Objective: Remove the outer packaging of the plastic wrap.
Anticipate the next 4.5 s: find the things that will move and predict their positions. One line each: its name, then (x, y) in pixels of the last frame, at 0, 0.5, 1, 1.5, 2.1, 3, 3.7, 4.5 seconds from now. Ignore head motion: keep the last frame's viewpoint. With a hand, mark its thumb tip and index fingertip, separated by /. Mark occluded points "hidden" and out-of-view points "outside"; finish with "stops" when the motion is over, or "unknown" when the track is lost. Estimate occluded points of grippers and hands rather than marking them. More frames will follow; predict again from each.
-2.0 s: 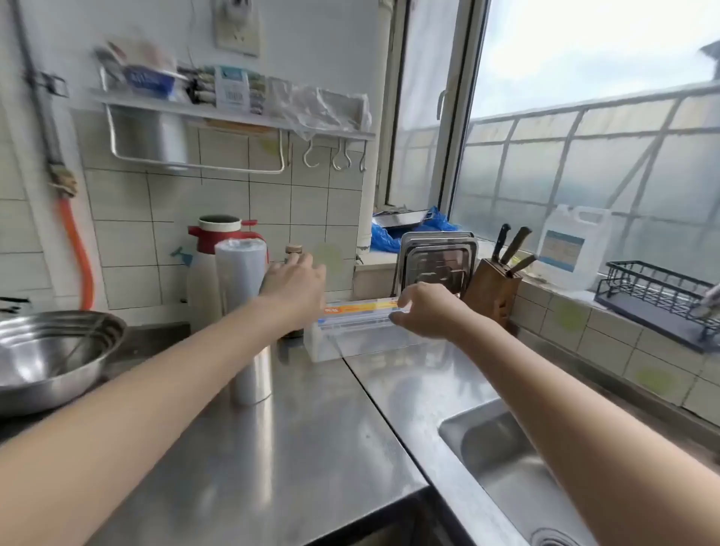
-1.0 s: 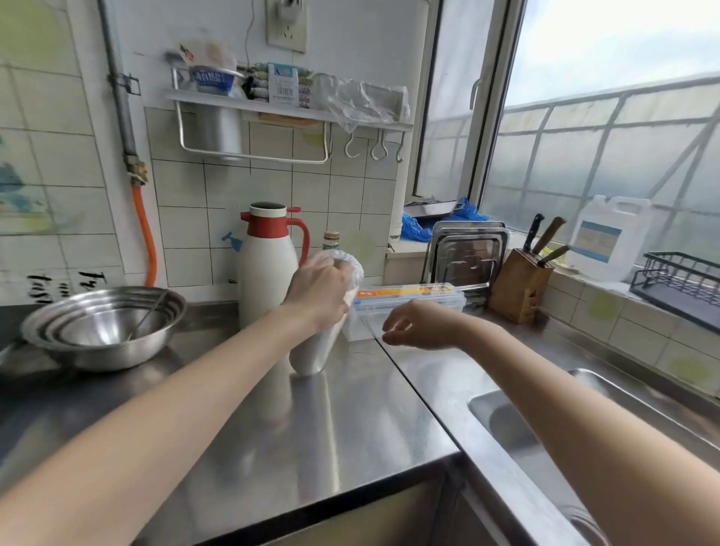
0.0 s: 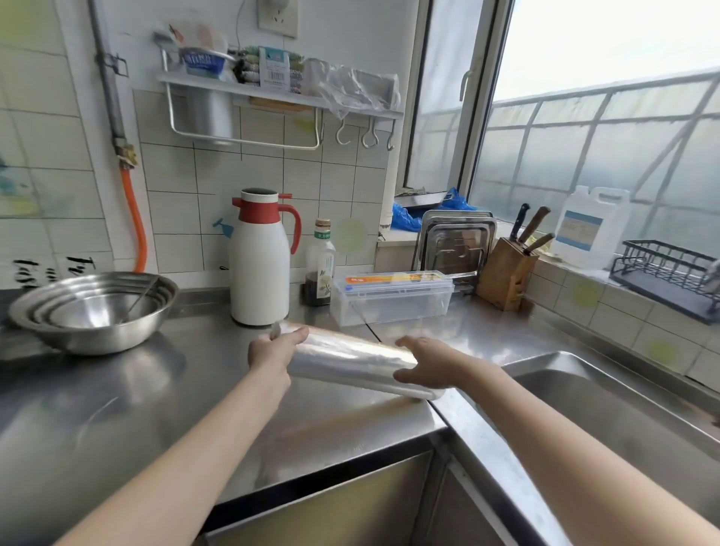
roll of plastic wrap: (354, 360) (363, 382) (365, 379) stops
clear outer packaging film: (354, 360) (359, 382) (357, 379) (342, 375) (340, 376) stops
yellow and white paper label: (354, 360) (360, 382) (357, 379) (349, 378) stops
left hand: (308, 329)/(286, 336) (308, 366)/(301, 366) (288, 365)/(282, 374) (269, 376)/(258, 366) (271, 365)/(258, 394) (249, 400)/(272, 390) (237, 411)/(264, 410) (262, 417)/(268, 405)
right hand: (393, 373)/(396, 339) (375, 385)/(376, 344) (371, 394)/(380, 345) (371, 392)/(378, 339) (371, 398)/(378, 340) stops

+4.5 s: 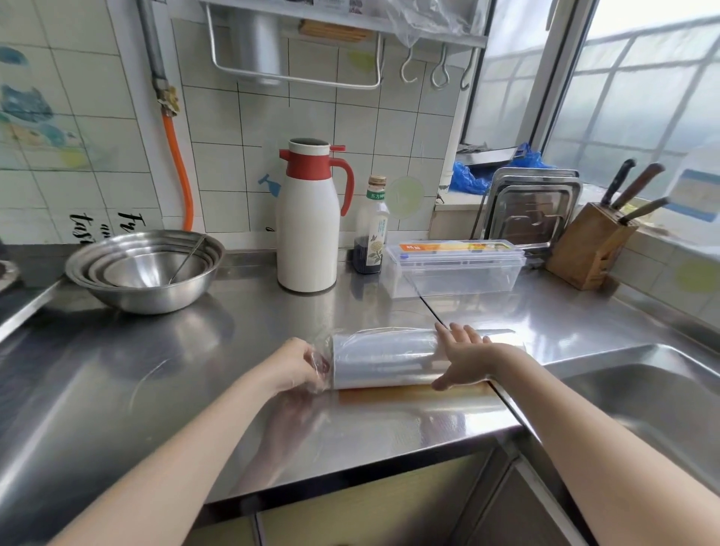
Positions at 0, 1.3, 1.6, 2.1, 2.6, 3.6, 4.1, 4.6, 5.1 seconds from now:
roll of plastic wrap: (423, 358) (425, 358) (426, 359) (425, 358) (426, 362) (437, 365) (396, 376) (378, 380) (359, 379)
clear outer packaging film: (394, 356) (393, 356) (394, 357) (390, 356) (383, 354) (364, 365) (396, 374) (378, 377) (359, 377)
yellow and white paper label: (405, 358) (407, 359) (408, 360) (407, 359) (407, 362) (364, 348) (408, 350) (391, 356) (373, 355)
left hand: (313, 395)/(319, 383) (305, 361)/(305, 338) (295, 334)/(291, 354) (303, 334)/(305, 328) (295, 324)/(292, 302) (439, 396)/(439, 336) (393, 404)/(401, 344) (375, 406)/(388, 342) (357, 408)/(371, 344)
right hand: (431, 385)/(438, 318) (433, 385)/(439, 320) (434, 384)/(440, 319) (433, 386)/(440, 319) (441, 396)/(443, 323) (476, 355)/(461, 342) (516, 376)/(502, 370) (469, 394)/(445, 389) (463, 404)/(437, 390)

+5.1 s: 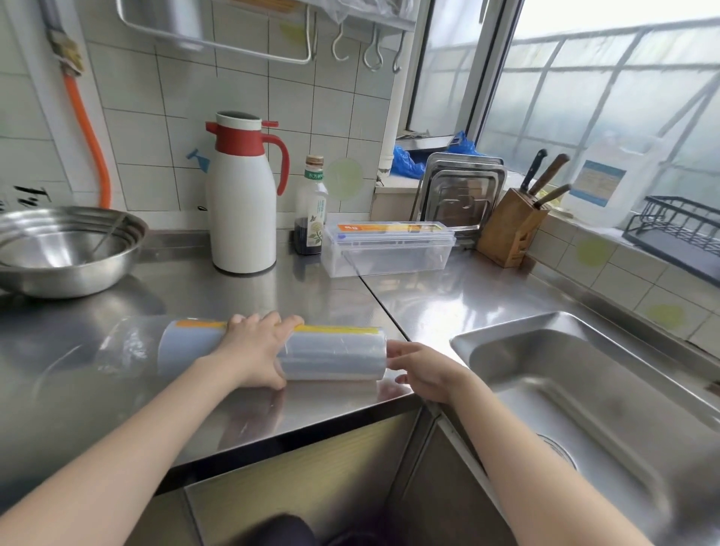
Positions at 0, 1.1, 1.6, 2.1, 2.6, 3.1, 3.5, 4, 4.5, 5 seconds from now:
roll of plastic wrap: (290, 352) (298, 344) stops
clear outer packaging film: (290, 350) (300, 341) (301, 342) (308, 342) stops
left hand: (288, 379)/(303, 318) (295, 366)/(304, 307) (294, 363)/(304, 306) (294, 364)/(304, 307) (294, 363)/(304, 307) (295, 364)/(305, 307) (295, 365)/(304, 308) (294, 363)/(305, 307) (294, 362)/(305, 306) (315, 369)/(308, 305)
right hand: (388, 369)/(365, 358) (395, 343)/(394, 343) (392, 337)/(392, 341) (396, 353)/(390, 361) (420, 357)/(415, 354) (417, 339)/(403, 330) (402, 354)/(395, 360) (402, 344)/(397, 344) (406, 327)/(406, 319) (438, 339)/(429, 332)

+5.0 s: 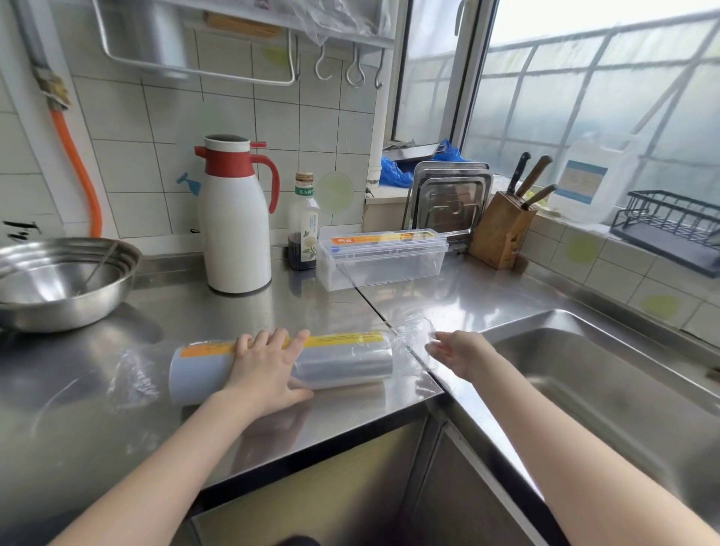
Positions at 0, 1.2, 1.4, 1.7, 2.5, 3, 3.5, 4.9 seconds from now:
roll of plastic wrap: (304, 365) (302, 365) (303, 364) (304, 364) (293, 336) (265, 318) (256, 314) (253, 331)
clear outer packaging film: (308, 361) (303, 355) (302, 355) (299, 355) (286, 323) (260, 291) (259, 290) (238, 348)
yellow and white paper label: (313, 341) (312, 341) (312, 341) (311, 340) (298, 310) (279, 292) (278, 288) (252, 321)
left hand: (318, 386)/(307, 322) (318, 384)/(307, 324) (317, 383)/(307, 322) (316, 384)/(306, 323) (308, 346)/(290, 296) (280, 327)/(275, 281) (276, 327)/(272, 278) (245, 374)/(253, 397)
right hand: (439, 347)/(429, 341) (403, 338)/(409, 330) (416, 327)/(417, 320) (421, 326)/(415, 315) (391, 296)/(380, 286) (339, 280)/(342, 277) (339, 301)/(320, 286) (358, 347)/(331, 347)

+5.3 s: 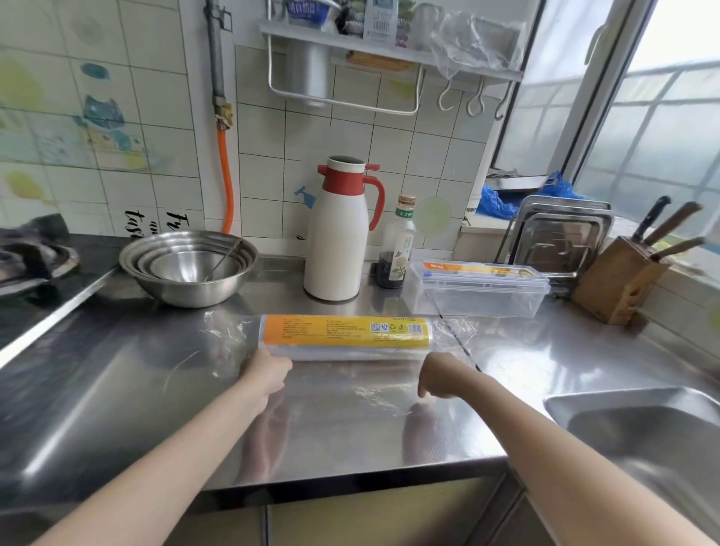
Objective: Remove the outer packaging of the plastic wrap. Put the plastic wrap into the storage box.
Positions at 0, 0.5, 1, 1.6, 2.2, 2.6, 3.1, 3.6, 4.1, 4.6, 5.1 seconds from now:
roll of plastic wrap: (345, 340) (345, 335) (344, 327) (343, 320) (362, 288) (384, 278) (408, 274) (426, 270) (432, 267) (441, 264) (453, 269)
clear outer packaging film: (343, 366) (340, 354) (336, 364) (336, 364) (336, 364) (336, 364) (356, 333) (346, 330) (284, 302) (265, 317) (249, 325)
yellow and white paper label: (345, 331) (345, 325) (344, 311) (339, 330) (344, 311) (343, 300) (376, 290) (376, 280) (353, 276) (340, 294) (336, 323)
left hand: (285, 367)/(279, 359) (268, 361)/(269, 342) (283, 335)/(270, 325) (290, 301)/(272, 311) (345, 258)/(315, 255) (377, 262)/(359, 248) (373, 227)/(378, 199) (366, 251)/(376, 234) (367, 300)/(365, 276) (394, 328)/(387, 321) (396, 358)/(387, 339)
right hand: (426, 380)/(421, 378) (429, 367)/(419, 357) (420, 353)/(417, 334) (419, 339)/(421, 319) (347, 299)/(359, 262) (356, 278)/(379, 229) (388, 265)/(407, 222) (417, 266)/(431, 221) (424, 260)/(442, 219) (435, 256)/(454, 213) (457, 256)/(466, 221)

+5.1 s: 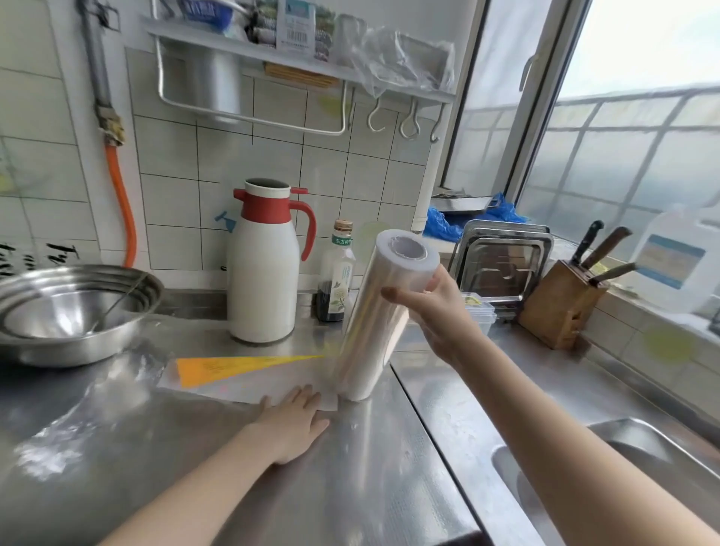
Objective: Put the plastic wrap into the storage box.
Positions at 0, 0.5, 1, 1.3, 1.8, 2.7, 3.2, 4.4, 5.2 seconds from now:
roll of plastic wrap: (379, 316) (379, 311) (384, 333) (374, 338) (367, 332) (342, 310) (323, 298) (323, 288) (323, 288)
clear outer packaging film: (129, 394) (74, 404) (26, 412) (49, 403) (62, 391) (56, 393) (29, 416) hidden hidden
yellow and white paper label: (250, 379) (198, 391) (149, 415) (186, 398) (199, 387) (159, 405) (136, 420) (185, 398) (185, 398)
left hand: (325, 416)/(319, 389) (280, 431)/(272, 401) (253, 440)/(242, 421) (275, 444)/(266, 411) (310, 402)/(318, 373) (297, 400)/(302, 382) (280, 394)/(281, 371) (358, 350)/(354, 360) (374, 324)/(384, 294)
right hand: (383, 300)/(394, 258) (381, 277)/(398, 241) (382, 288)/(405, 258) (372, 293)/(393, 269) (363, 280)/(376, 263) (329, 272)/(348, 242) (314, 255)/(329, 238) (427, 359)/(419, 363) (454, 403)/(436, 397)

